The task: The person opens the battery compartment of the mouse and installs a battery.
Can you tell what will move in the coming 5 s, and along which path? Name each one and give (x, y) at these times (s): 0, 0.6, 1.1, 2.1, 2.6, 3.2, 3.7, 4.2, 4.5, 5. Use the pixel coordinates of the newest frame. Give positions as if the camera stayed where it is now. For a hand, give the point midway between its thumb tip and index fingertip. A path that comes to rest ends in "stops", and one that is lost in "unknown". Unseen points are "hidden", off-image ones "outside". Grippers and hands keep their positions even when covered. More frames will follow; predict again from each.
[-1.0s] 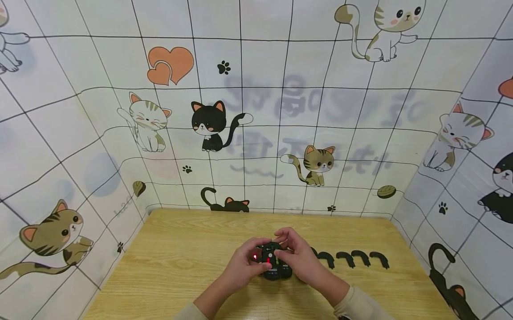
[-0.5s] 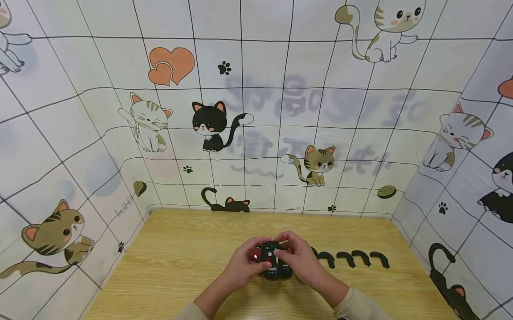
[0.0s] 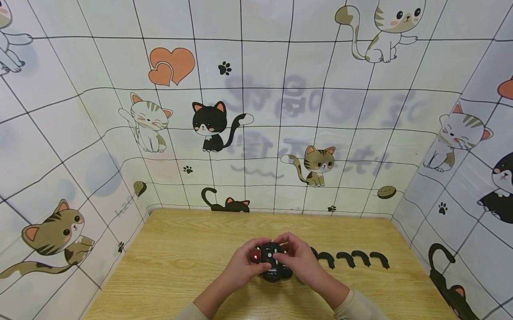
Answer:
black oval mouse-like device with green stripe: (271, 260) (267, 258) (264, 257) (253, 255) (245, 255) (238, 254) (232, 255) stops
left hand: (275, 253) (269, 250) (266, 250) (254, 254) (247, 255) (241, 255) (234, 256) stops
right hand: (276, 249) (273, 255) (272, 256) (259, 253) (252, 254) (244, 253) (238, 255) stops

